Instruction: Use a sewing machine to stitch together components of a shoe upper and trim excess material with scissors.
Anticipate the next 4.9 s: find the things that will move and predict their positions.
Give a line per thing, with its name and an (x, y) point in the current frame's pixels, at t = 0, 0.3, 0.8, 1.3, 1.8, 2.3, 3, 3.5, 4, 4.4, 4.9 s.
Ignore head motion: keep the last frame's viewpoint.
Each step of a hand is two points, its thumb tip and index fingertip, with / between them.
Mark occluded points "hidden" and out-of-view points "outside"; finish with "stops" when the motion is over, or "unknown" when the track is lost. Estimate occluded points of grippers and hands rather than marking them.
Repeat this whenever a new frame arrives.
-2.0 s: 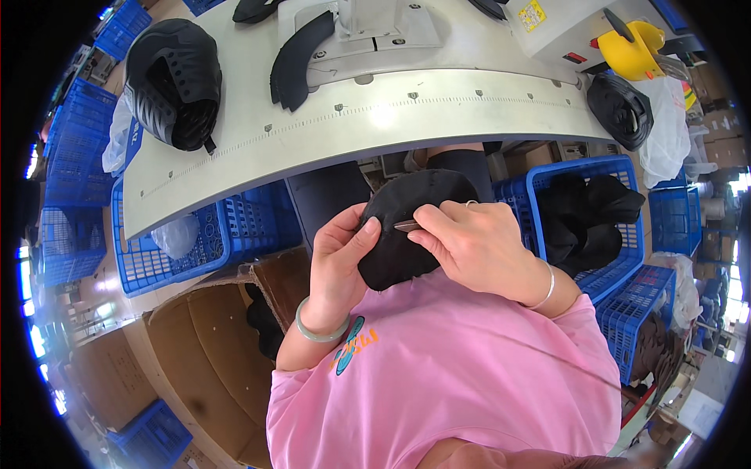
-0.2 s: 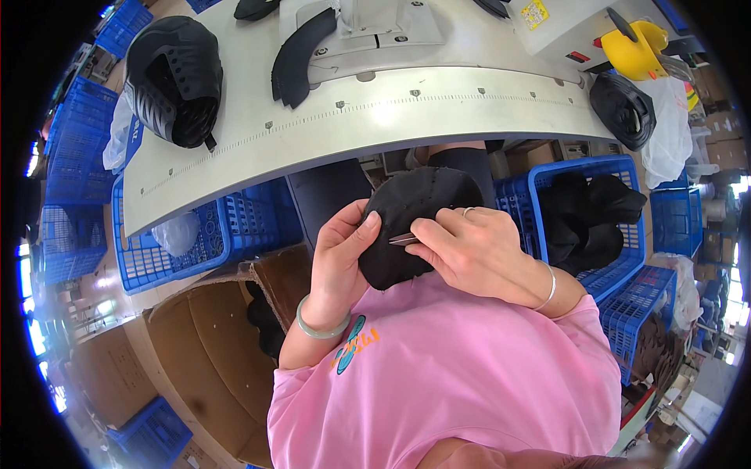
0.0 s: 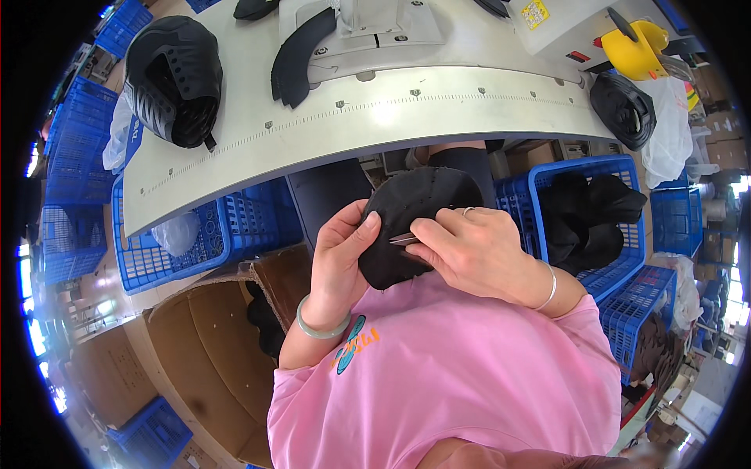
black fabric shoe upper: (408, 205) (408, 205) (408, 204) (407, 202) (406, 201) (403, 204) (403, 204) (404, 204) (380, 185) (387, 189) (392, 191)
small metal thread snips: (404, 239) (402, 238) (399, 237) (404, 234) (402, 226) (398, 241) (398, 238) (394, 240) (387, 197) (391, 219) (395, 226)

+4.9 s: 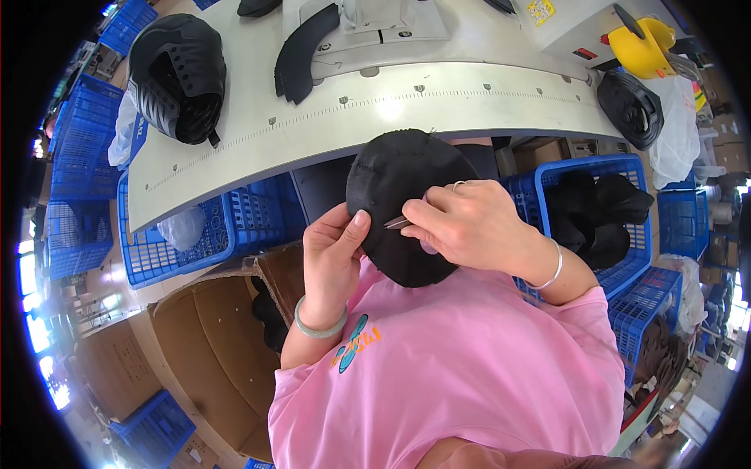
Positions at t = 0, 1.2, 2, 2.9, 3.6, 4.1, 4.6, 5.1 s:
small metal thread snips: (398, 223) (400, 225) (399, 235) (405, 241) (406, 240) (402, 238) (403, 246) (410, 265)
right hand: (411, 231)/(422, 217) (416, 231)/(428, 219) (410, 245)/(420, 230) (412, 248)/(434, 240) (413, 248)/(432, 238) (408, 248)/(427, 239) (408, 255)/(430, 246) (405, 265)/(404, 209)

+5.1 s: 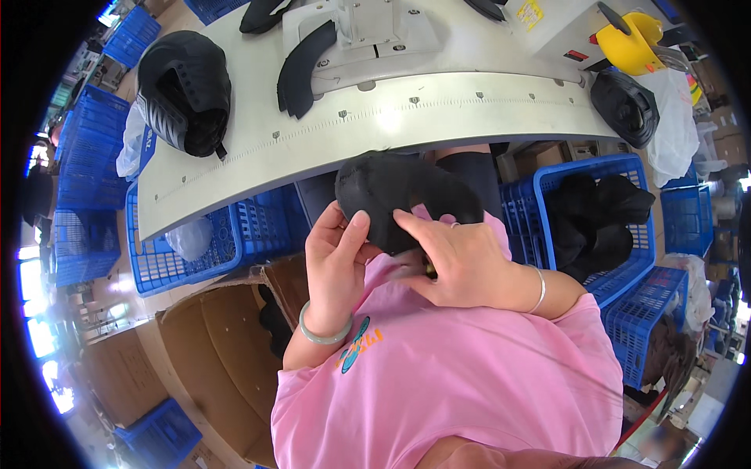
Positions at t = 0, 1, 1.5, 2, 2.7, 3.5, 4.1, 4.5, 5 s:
black fabric shoe upper: (399, 195) (390, 255) (401, 261) stops
small metal thread snips: (408, 271) (437, 204) (432, 208) (436, 217) (455, 201) (443, 225) (441, 215) (442, 226) (454, 207)
left hand: (356, 216)/(369, 198) (388, 214)/(384, 196) (403, 222)/(406, 204) (409, 227)/(414, 209) (408, 224)/(419, 211) (412, 229)/(417, 216) (414, 230)/(420, 212) (417, 228)/(420, 214) (417, 223)/(418, 208)
right hand: (404, 270)/(401, 217) (422, 224)/(416, 219) (447, 222)/(443, 196) (447, 222)/(458, 210) (438, 224)/(435, 220) (448, 226)/(458, 210) (451, 226)/(459, 208) (446, 229)/(457, 211) (439, 235)/(442, 232)

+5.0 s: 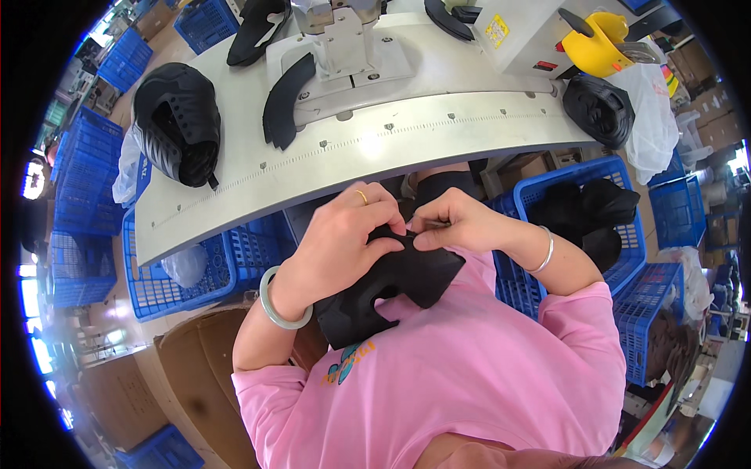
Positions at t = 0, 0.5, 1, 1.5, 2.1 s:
black fabric shoe upper: (388, 278) (412, 233) (415, 236) (407, 255) (394, 221)
small metal thread snips: (432, 224) (444, 194) (444, 194) (395, 215) (381, 167)
left hand: (396, 241)/(396, 227) (374, 253)/(375, 246) (369, 291)/(383, 280) (379, 267)/(389, 253) (371, 275)/(386, 273)
right hand: (419, 252)/(422, 248) (426, 218)/(434, 219) (425, 216)/(433, 214) (366, 216)/(386, 207) (358, 164)/(385, 171)

